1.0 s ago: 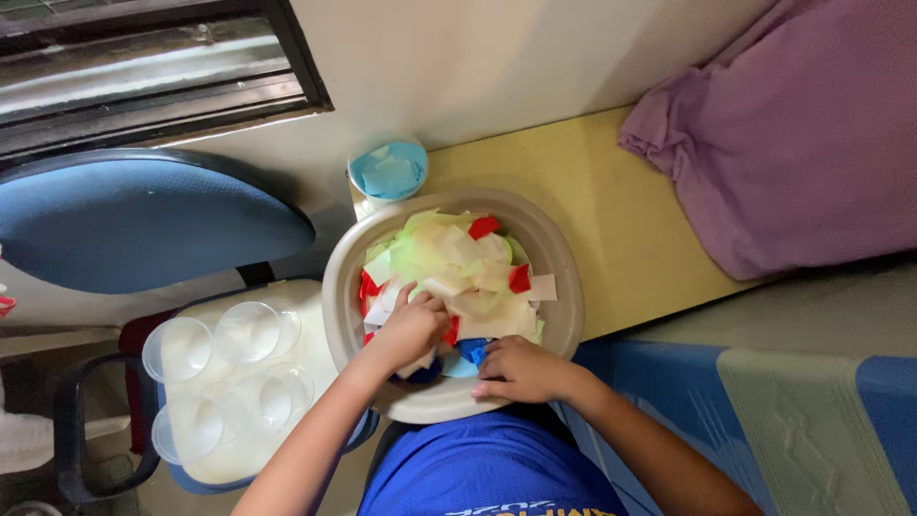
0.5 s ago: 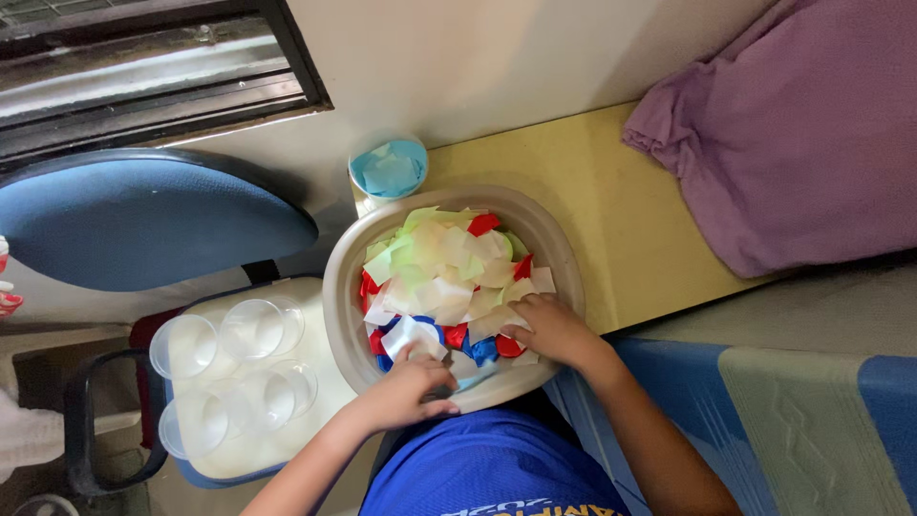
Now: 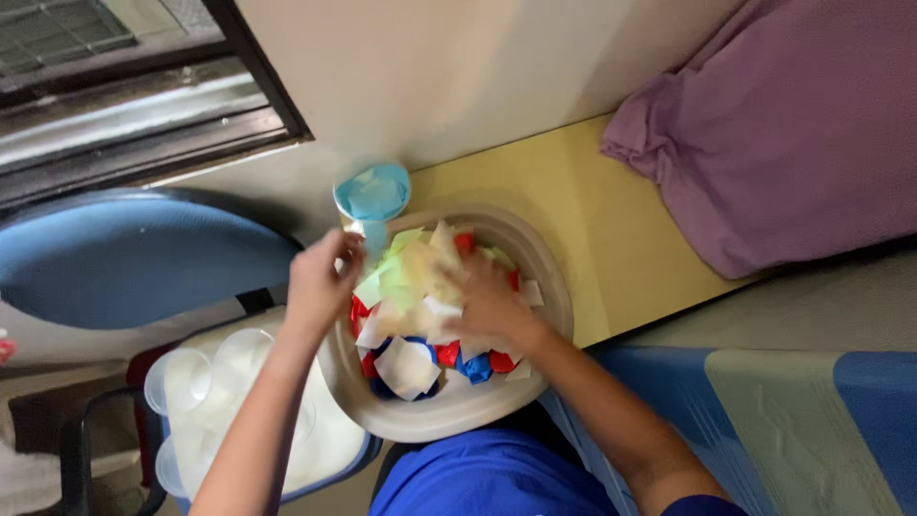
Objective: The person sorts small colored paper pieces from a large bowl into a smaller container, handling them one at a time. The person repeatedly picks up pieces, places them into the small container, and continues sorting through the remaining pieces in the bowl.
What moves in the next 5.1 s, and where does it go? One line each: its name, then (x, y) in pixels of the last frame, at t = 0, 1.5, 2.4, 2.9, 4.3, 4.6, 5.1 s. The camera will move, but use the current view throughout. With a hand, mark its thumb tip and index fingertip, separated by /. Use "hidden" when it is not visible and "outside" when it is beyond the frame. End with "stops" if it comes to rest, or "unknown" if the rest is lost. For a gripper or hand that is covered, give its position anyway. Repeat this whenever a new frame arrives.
light blue paper piece: hidden (472, 272) (435, 216) (372, 196) hidden hidden hidden
light blue paper piece: hidden hidden hidden hidden (437, 217) (367, 175) hidden
light blue paper piece: hidden hidden hidden hidden (489, 282) (485, 267) (391, 193)
left hand: (361, 260)/(362, 245) (443, 300)/(459, 289) (410, 226)/(413, 213) (351, 203)/(361, 198) (426, 228)/(429, 223) (358, 182)/(350, 171) (389, 204)/(379, 181)
right hand: (450, 323)/(438, 270) (482, 268)/(486, 259) (471, 248)/(469, 242) (486, 277)/(485, 266) (509, 264)/(509, 253) (513, 249)/(513, 244) (437, 212)/(440, 204)

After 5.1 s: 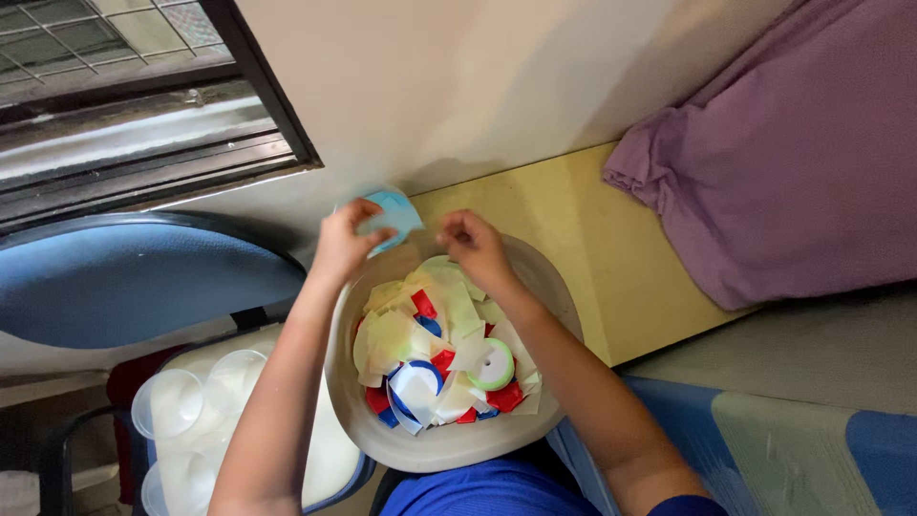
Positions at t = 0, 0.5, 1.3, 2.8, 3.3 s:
left hand: (392, 232)/(382, 208) (427, 320)/(417, 295) (428, 399)/(432, 361) (418, 376)/(422, 370) (426, 343)/(404, 306)
right hand: (440, 240)/(443, 232) (441, 365)/(435, 351) (429, 277)/(454, 275) (437, 306)/(432, 302) (443, 295)/(440, 289)

